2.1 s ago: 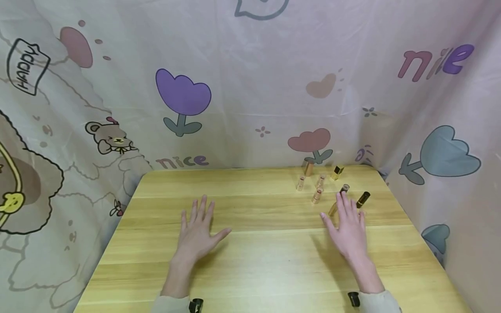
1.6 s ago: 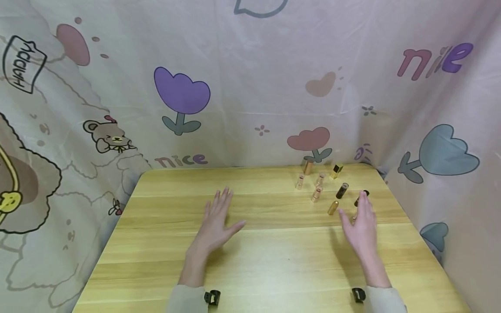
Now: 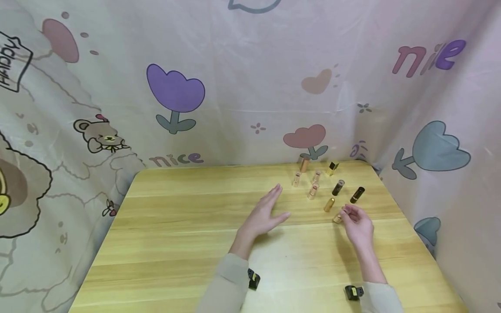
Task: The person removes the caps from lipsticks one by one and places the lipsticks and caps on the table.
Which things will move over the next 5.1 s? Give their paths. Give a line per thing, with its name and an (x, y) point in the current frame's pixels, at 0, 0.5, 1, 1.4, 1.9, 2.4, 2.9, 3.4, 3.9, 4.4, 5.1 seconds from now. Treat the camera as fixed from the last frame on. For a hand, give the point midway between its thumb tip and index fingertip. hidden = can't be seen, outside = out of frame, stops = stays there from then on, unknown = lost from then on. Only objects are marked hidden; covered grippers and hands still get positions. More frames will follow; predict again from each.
rose-gold lipstick: (338, 218) (319, 216) (297, 211) (288, 206) (287, 205) (285, 204) (281, 203) (269, 192) (249, 180) (239, 172) (237, 173)
clear lipstick cap: (346, 212) (328, 211) (307, 206) (299, 203) (298, 202) (296, 201) (293, 201) (298, 187) (284, 176) (276, 172) (274, 171)
left hand: (281, 201) (290, 203) (291, 211) (289, 209) (287, 208) (284, 207) (279, 207) (270, 195) (249, 181) (237, 173) (234, 174)
right hand: (342, 210) (324, 208) (302, 204) (294, 200) (292, 199) (290, 199) (289, 197) (293, 187) (277, 175) (271, 170) (270, 169)

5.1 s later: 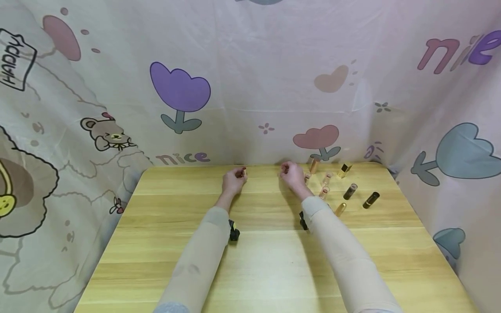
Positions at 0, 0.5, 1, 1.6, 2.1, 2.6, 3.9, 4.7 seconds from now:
gold lipstick: (339, 211) (339, 211) (339, 211) (339, 211) (339, 211) (338, 212) (316, 200) (298, 188)
gold lipstick cap: (344, 205) (344, 205) (344, 205) (344, 205) (344, 205) (343, 206) (319, 196) (303, 182)
right hand: (278, 169) (278, 167) (289, 163) (321, 178) (339, 198) (338, 208) (312, 198) (295, 182)

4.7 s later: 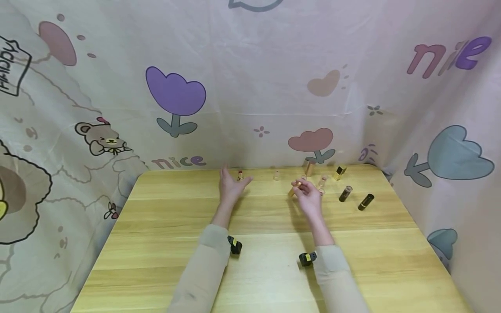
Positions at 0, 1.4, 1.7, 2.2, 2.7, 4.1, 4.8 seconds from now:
gold lipstick: (294, 190) (268, 186) (268, 187) (269, 187) (267, 186) (248, 181) (242, 182)
gold lipstick cap: (298, 184) (278, 180) (279, 180) (280, 180) (278, 179) (284, 177) (280, 184)
left hand: (233, 169) (266, 186) (266, 187) (266, 186) (264, 186) (244, 184) (237, 184)
right hand: (291, 185) (273, 178) (273, 179) (274, 179) (273, 178) (277, 177) (273, 186)

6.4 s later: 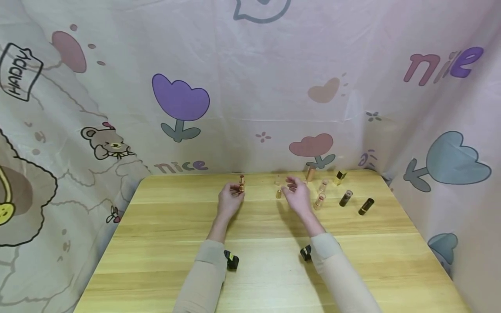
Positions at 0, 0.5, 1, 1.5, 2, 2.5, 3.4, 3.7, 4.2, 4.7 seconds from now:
rose-gold lipstick: (319, 203) (318, 203) (318, 204) (318, 204) (318, 204) (316, 204) (311, 200) (306, 199) (297, 197) (287, 198)
clear lipstick cap: (321, 197) (321, 198) (321, 198) (321, 198) (322, 199) (320, 198) (316, 195) (313, 195) (305, 193) (295, 193)
left hand: (236, 192) (236, 192) (236, 193) (235, 194) (236, 195) (236, 195) (236, 185) (244, 183) (256, 185) (267, 189)
right hand: (281, 183) (298, 179) (317, 184) (320, 193) (318, 198) (315, 198) (313, 193) (310, 191) (303, 189) (293, 190)

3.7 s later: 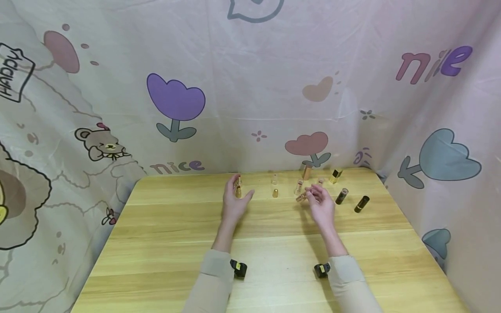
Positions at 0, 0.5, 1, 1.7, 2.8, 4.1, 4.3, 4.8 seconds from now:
rose-gold lipstick: (302, 197) (294, 196) (283, 196) (274, 197) (270, 196) (266, 193) (265, 193) (260, 191)
clear lipstick cap: (309, 193) (301, 191) (291, 192) (282, 192) (280, 192) (287, 188) (288, 188) (286, 192)
left hand: (240, 183) (252, 184) (263, 188) (271, 193) (271, 197) (261, 197) (260, 197) (256, 195)
right hand: (306, 190) (299, 188) (289, 188) (279, 188) (279, 188) (288, 184) (287, 185) (281, 190)

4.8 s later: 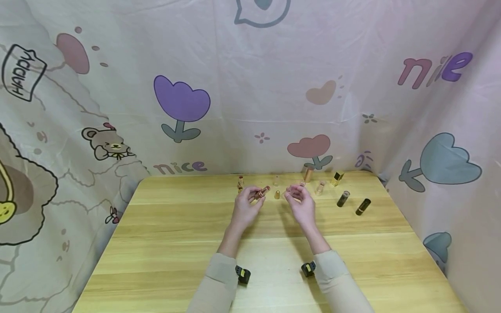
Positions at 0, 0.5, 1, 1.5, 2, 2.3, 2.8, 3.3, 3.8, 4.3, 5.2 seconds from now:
rose-gold lipstick: (262, 192) (258, 193) (256, 192) (251, 193) (247, 196) (245, 198) (243, 199) (241, 200) stops
clear lipstick cap: (288, 193) (285, 198) (283, 201) (282, 203) stops
pink lipstick with clear cap: (302, 185) (302, 185) (302, 185) (302, 185) (302, 185) (302, 185) (302, 185) (302, 185) (300, 189) (300, 190) (296, 194)
left hand: (258, 196) (255, 196) (253, 195) (248, 196) (244, 199) (242, 200) (240, 202) (239, 204) (238, 206) (238, 207) (236, 201)
right hand: (283, 191) (281, 195) (278, 200) (277, 204) (277, 203) (283, 195) (299, 187) stops

